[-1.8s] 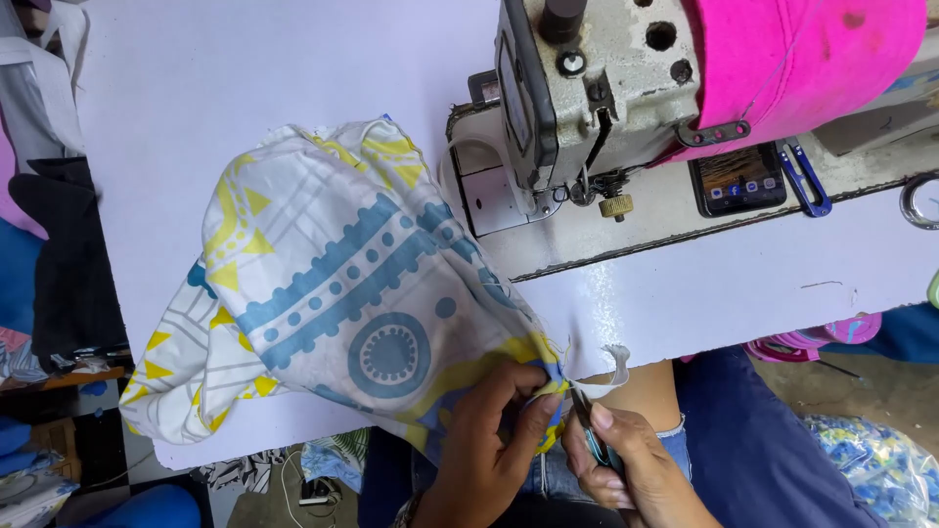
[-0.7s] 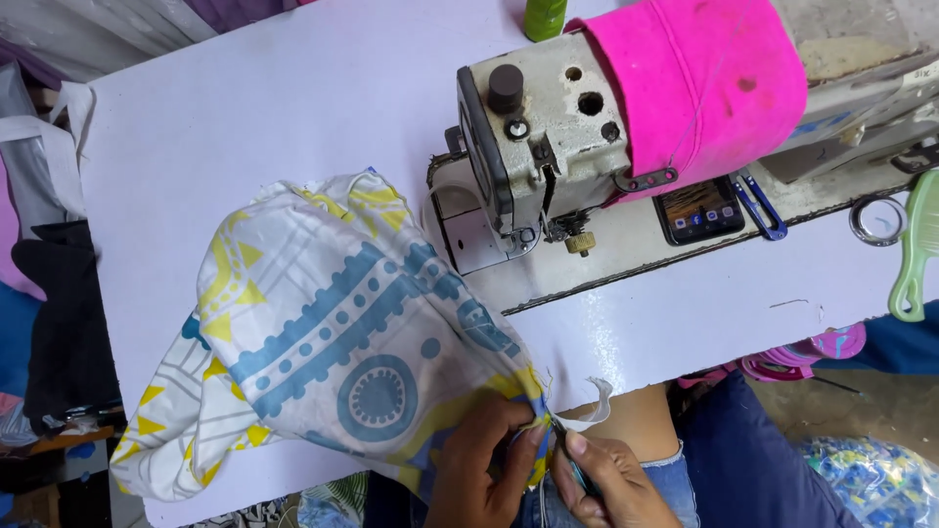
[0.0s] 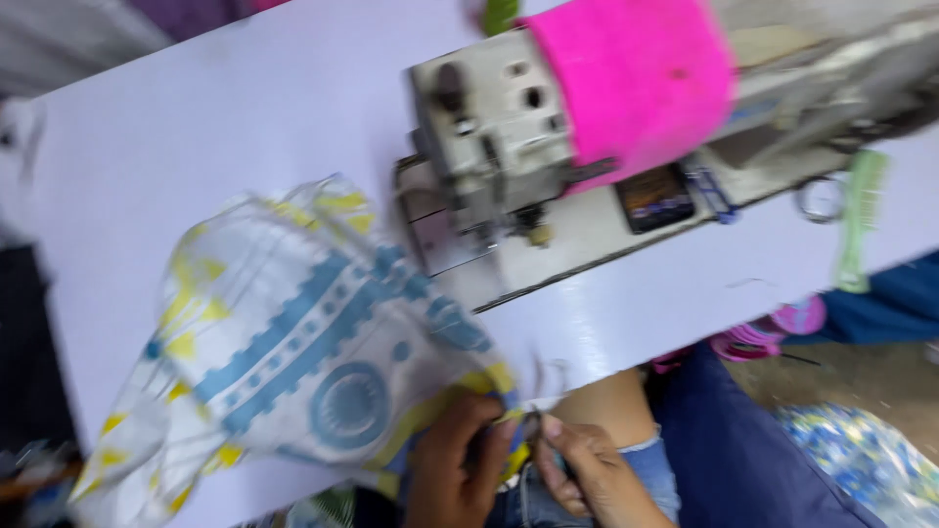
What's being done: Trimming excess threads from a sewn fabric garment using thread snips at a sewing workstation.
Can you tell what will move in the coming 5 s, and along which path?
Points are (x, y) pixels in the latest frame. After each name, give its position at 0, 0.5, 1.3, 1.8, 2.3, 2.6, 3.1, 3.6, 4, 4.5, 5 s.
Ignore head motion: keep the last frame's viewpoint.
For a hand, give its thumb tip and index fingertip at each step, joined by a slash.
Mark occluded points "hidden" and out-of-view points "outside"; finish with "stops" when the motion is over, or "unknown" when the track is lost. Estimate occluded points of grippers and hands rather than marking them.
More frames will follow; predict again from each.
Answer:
white, blue and yellow patterned garment: (315, 345) (383, 226) (304, 365) (305, 358) (299, 360) (294, 357) (296, 353) (302, 352) (302, 350) (304, 351) (306, 356)
teal thread snips: (549, 447) outside (587, 431) (582, 396) (558, 451) (539, 445) (531, 439) (530, 446) (530, 446) (586, 437) (574, 398)
left hand: (508, 425)/(507, 424) (613, 378)/(611, 379) (492, 417)/(497, 412) (509, 419)/(489, 443) (502, 393)/(493, 411) (501, 394)/(496, 406) (492, 395)/(494, 409) (491, 400)/(495, 411) (491, 399)/(498, 411) (485, 396)/(487, 410) (494, 418)/(485, 439)
right hand: (545, 418)/(552, 474) outside (526, 423)/(521, 414) (552, 369)/(539, 373) (571, 412)/(536, 483) (542, 404)/(526, 469) (535, 398)/(511, 464) (526, 402)/(518, 463) (529, 403)/(520, 462) (598, 453)/(558, 458) (542, 369)/(539, 364)

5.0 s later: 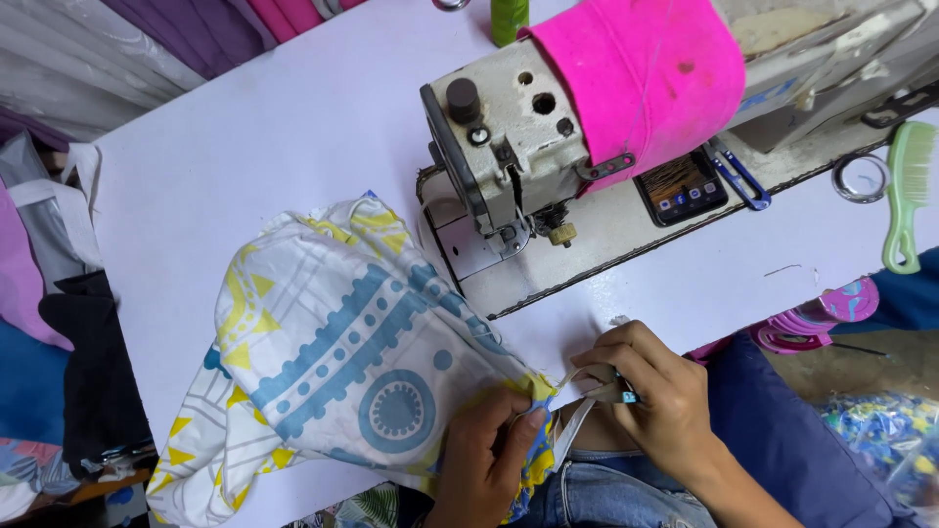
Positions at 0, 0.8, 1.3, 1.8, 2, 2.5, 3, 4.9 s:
white, blue and yellow patterned garment: (359, 355) (461, 412) (488, 376) (469, 336) (451, 334) (433, 348) (448, 390) (914, 514)
teal thread snips: (619, 392) (772, 466) (763, 402) (852, 401) (779, 417) (724, 468) (690, 499) hidden
left hand: (539, 412)/(531, 432) (382, 310)/(364, 297) (319, 305)/(326, 264) (739, 354)/(735, 327) (726, 351)/(725, 324) (574, 311)/(581, 298) (635, 425)/(633, 392) unknown
right hand: (586, 363)/(582, 358) (773, 401)/(745, 382) (740, 362)/(739, 329) (791, 342)/(800, 338) (698, 387)/(728, 350) (707, 419)/(680, 393) (663, 452)/(645, 429) outside

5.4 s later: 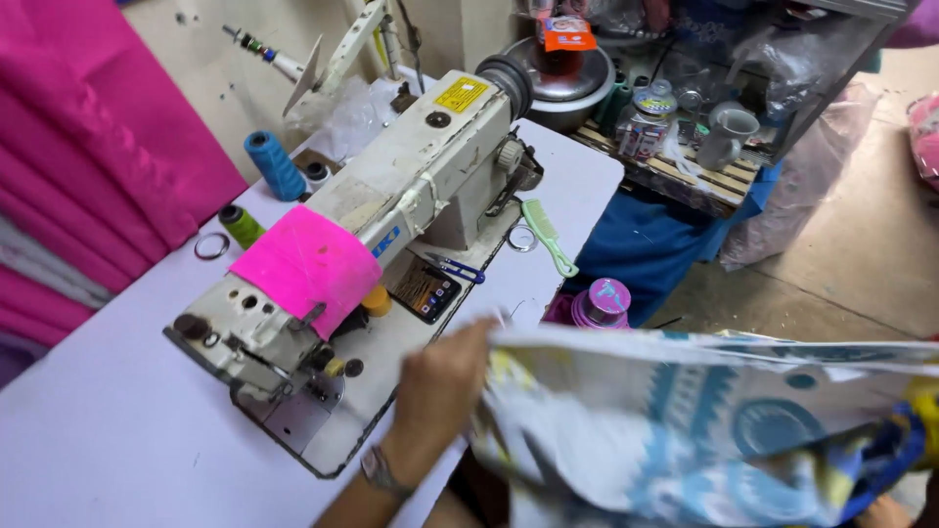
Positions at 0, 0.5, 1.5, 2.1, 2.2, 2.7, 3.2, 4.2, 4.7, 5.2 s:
white, blue and yellow patterned garment: (697, 418) (569, 459) (557, 463) (541, 444) (537, 437) (533, 437) (540, 446) (545, 441) stops
teal thread snips: hidden hidden (601, 512) (595, 500) (591, 495) (593, 472) outside outside outside outside
left hand: (489, 357)/(499, 335) (499, 436)/(526, 416) (467, 511)/(439, 491) (546, 519)/(546, 499) (547, 515)/(548, 485) (547, 517)/(567, 506) (565, 507)/(573, 484) (567, 510)/(572, 480) (562, 512)/(568, 472) (568, 513)/(572, 467)
right hand: (488, 332)/(495, 312) outside (569, 514)/(567, 508) (562, 504)/(562, 505) (560, 502)/(561, 510) (569, 488)/(576, 490) outside outside outside outside

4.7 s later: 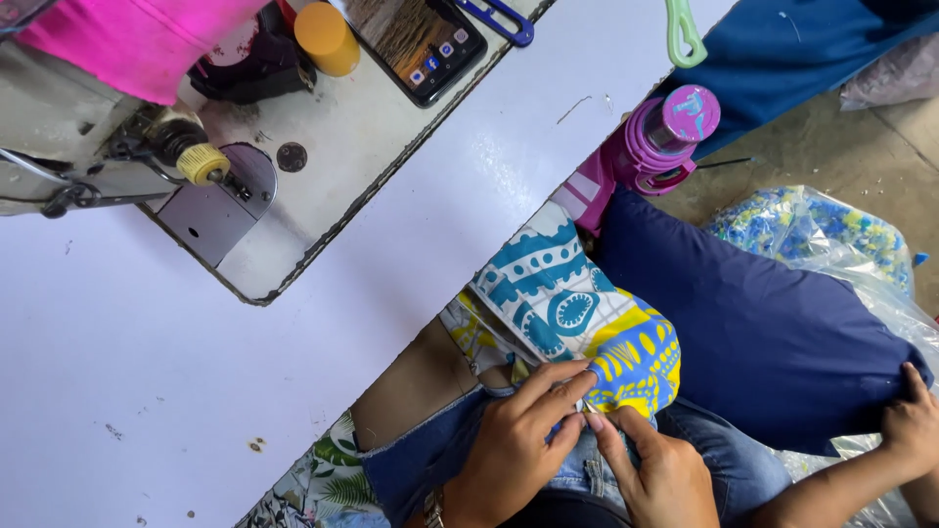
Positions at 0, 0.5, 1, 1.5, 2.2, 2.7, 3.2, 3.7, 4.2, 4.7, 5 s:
teal thread snips: (607, 425) (620, 416) (618, 421) (615, 426) (606, 420) (606, 422) (612, 423) (607, 420) (670, 417) (652, 378) (665, 390)
left hand: (571, 405)/(596, 367) (579, 407)/(605, 362) (582, 412)/(604, 349) (579, 417)/(600, 348) (574, 421)/(600, 353) (580, 421)/(594, 344) (583, 420)/(594, 345) (583, 421)/(589, 346) (565, 432)/(587, 359) (573, 442)/(557, 344) (571, 401)/(562, 331)
right hand: (596, 428)/(603, 429) (604, 417)/(611, 420) (601, 426)/(623, 437) (598, 425)/(614, 445) (590, 426)/(604, 442) (592, 424)/(611, 449) (595, 424)/(612, 446) (591, 425)/(617, 447) (623, 419)/(642, 410) (615, 375)/(621, 350) (619, 376)/(626, 375)

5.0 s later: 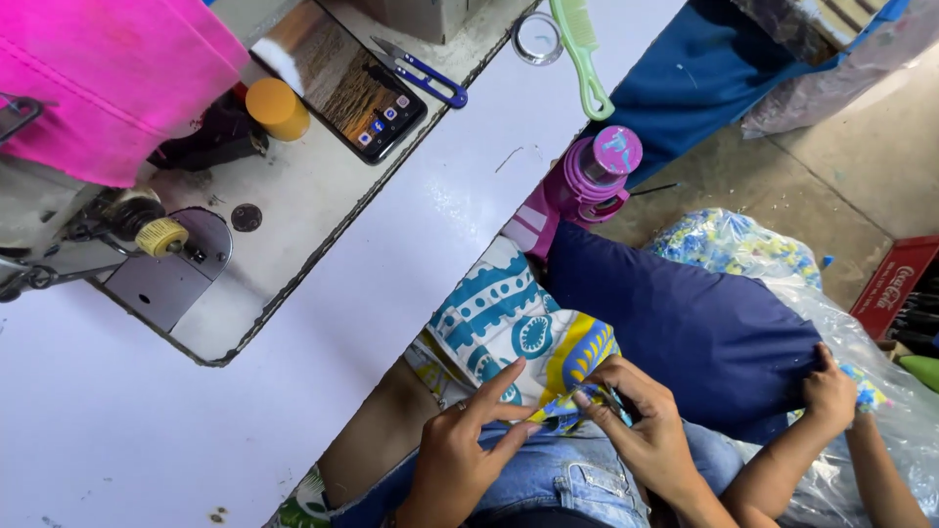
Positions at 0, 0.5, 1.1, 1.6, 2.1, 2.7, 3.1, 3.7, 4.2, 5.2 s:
teal thread snips: (616, 403) (627, 382) (571, 432) (568, 428) (570, 430) (578, 430) (569, 427) (571, 432) (567, 429) (573, 434)
left hand: (533, 424)/(518, 358) (536, 426)/(557, 412) (532, 413)/(546, 383) (531, 409)/(551, 386) (528, 412)/(541, 376) (533, 414)/(536, 368) (534, 421)/(541, 373) (535, 429)/(536, 372) stops
right hand: (575, 395)/(581, 393) (594, 372)/(611, 362) (557, 440)/(590, 464) (553, 437)/(574, 449) (552, 436)/(582, 455) (557, 432)/(577, 442) (549, 432)/(567, 440) (549, 435)/(562, 436) (547, 437)/(570, 449) (550, 438)/(566, 447)

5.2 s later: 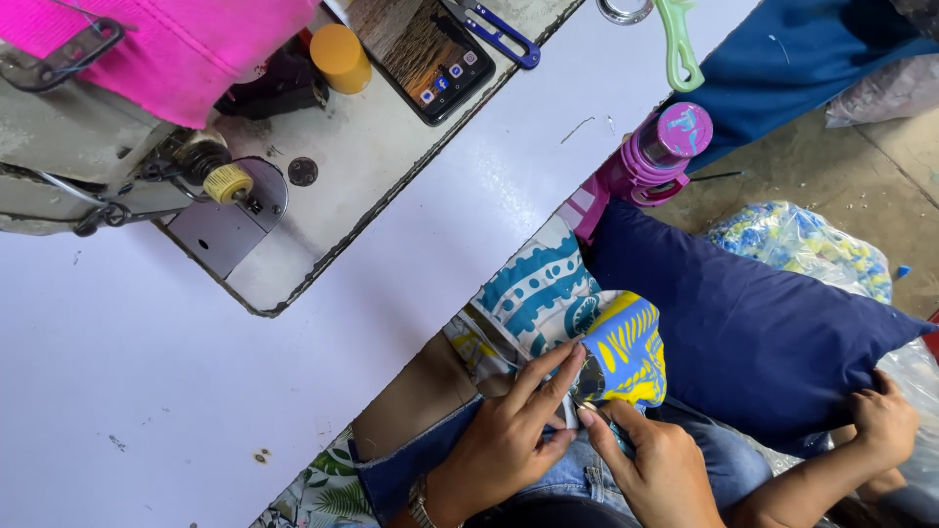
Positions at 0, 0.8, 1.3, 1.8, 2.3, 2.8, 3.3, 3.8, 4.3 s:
teal thread snips: (609, 424) (639, 380) (670, 380) (625, 437) (600, 411) stops
left hand: (572, 422)/(585, 352) (554, 451)/(513, 344) (569, 408)/(565, 358) (557, 391)/(581, 366) (555, 396)/(572, 366) (553, 399)/(569, 362) (552, 399)/(567, 355) (549, 406)/(564, 352) (557, 413)/(563, 344)
right hand: (585, 425)/(601, 435) (613, 381)/(607, 352) (643, 374)/(639, 357) (617, 446)/(599, 420) (584, 417)/(595, 432) (583, 415)/(603, 436) (577, 415)/(590, 424) stops

